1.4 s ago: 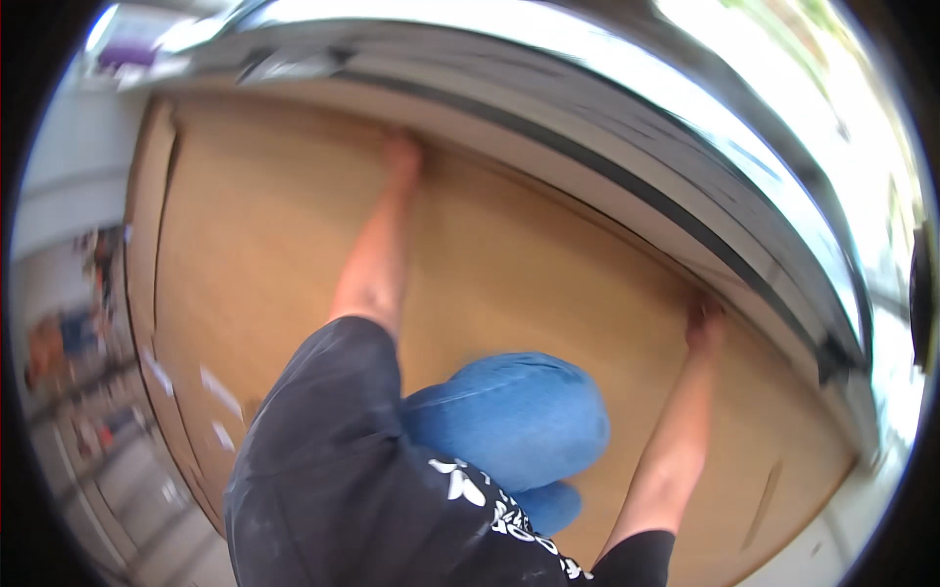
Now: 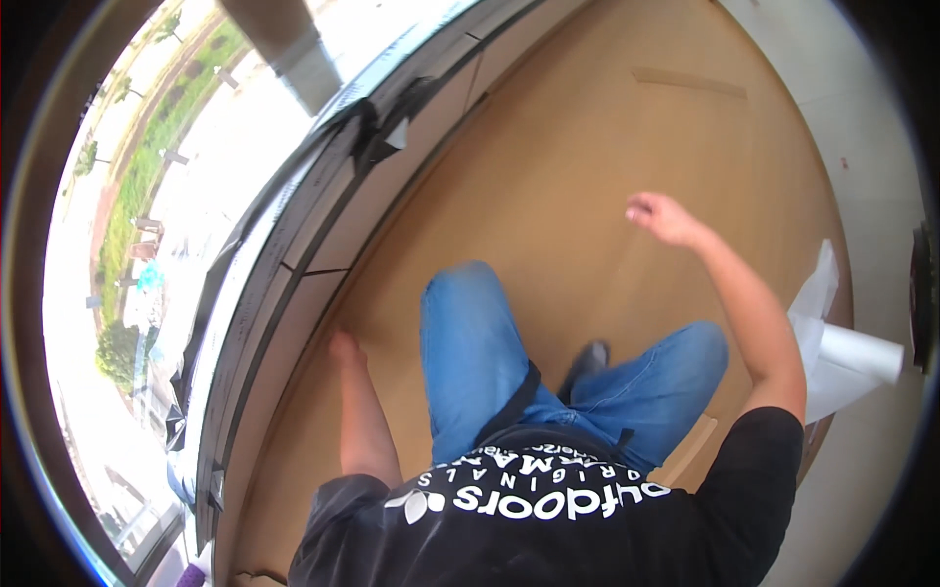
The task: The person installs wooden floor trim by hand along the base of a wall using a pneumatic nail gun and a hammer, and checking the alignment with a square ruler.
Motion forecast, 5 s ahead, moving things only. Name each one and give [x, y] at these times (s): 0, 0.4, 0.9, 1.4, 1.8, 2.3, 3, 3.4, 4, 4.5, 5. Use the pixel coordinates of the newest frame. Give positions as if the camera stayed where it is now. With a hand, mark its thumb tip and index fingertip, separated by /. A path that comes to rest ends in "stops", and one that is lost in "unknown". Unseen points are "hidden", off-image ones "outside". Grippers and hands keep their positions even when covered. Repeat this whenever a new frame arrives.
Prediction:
long wooden floor trim strip: [327, 321] [341, 304] [314, 363] [400, 191] [400, 174] [382, 210] [365, 226] [361, 222] [368, 212] [388, 203] [389, 199]
left hand: [335, 323]/[340, 321] [359, 288]/[364, 290] [340, 362]/[323, 364] [393, 228]/[395, 236] [365, 233]/[374, 236] [400, 237]/[387, 234] [396, 203]/[397, 207] [391, 193]/[391, 199] [394, 196]/[394, 201] [390, 235]/[381, 228] [376, 248]/[365, 243]
right hand: [629, 214]/[630, 203] [719, 206]/[719, 206] [637, 153]/[638, 162] [512, 73]/[509, 76] [503, 70]/[504, 75] [512, 78]/[513, 81] [486, 72]/[485, 72] [465, 69]/[463, 70] [490, 70]/[487, 74] [509, 76]/[508, 79] [500, 74]/[500, 76]

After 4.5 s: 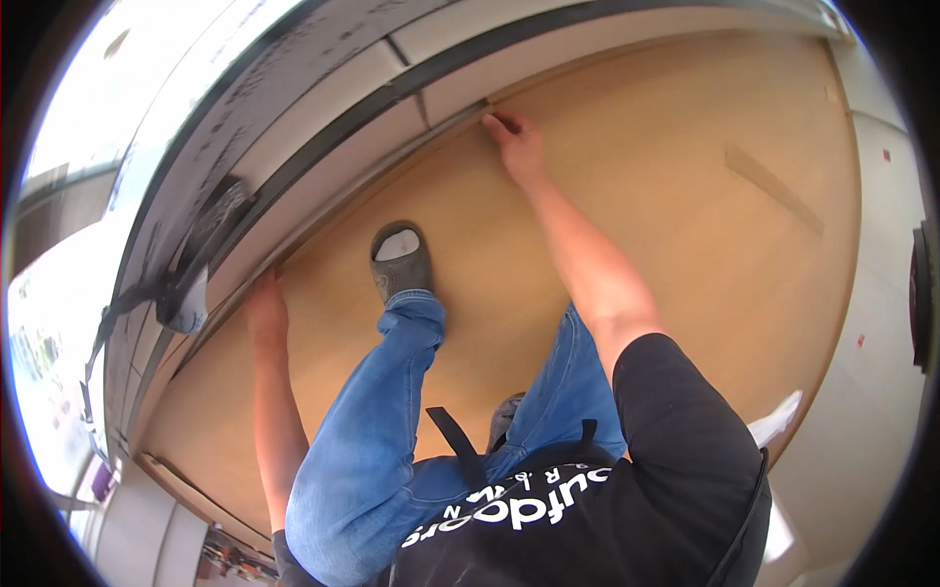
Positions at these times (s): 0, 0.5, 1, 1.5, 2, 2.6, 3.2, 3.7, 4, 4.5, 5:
long wooden floor trim strip: [264, 273] [260, 279] [254, 279] [254, 294] [252, 276] [240, 289] [264, 269] [271, 250] [269, 253] [256, 264] [266, 251]
left hand: [279, 278]/[274, 263] [264, 287]/[256, 275] [259, 287]/[253, 270] [254, 296]/[255, 298] [248, 286]/[252, 283] [230, 300]/[235, 293] [262, 293]/[249, 275] [279, 272]/[273, 243] [274, 275]/[272, 242] [266, 274]/[264, 243] [279, 247]/[272, 236]
right hand: [488, 119]/[492, 115] [469, 119]/[476, 114] [466, 112]/[468, 109] [492, 111]/[497, 104] [501, 121]/[504, 115] [474, 120]/[482, 117] [467, 117]/[474, 113] [469, 117]/[474, 113] [467, 118]/[473, 114] [450, 125]/[460, 117] [553, 253]/[563, 220]

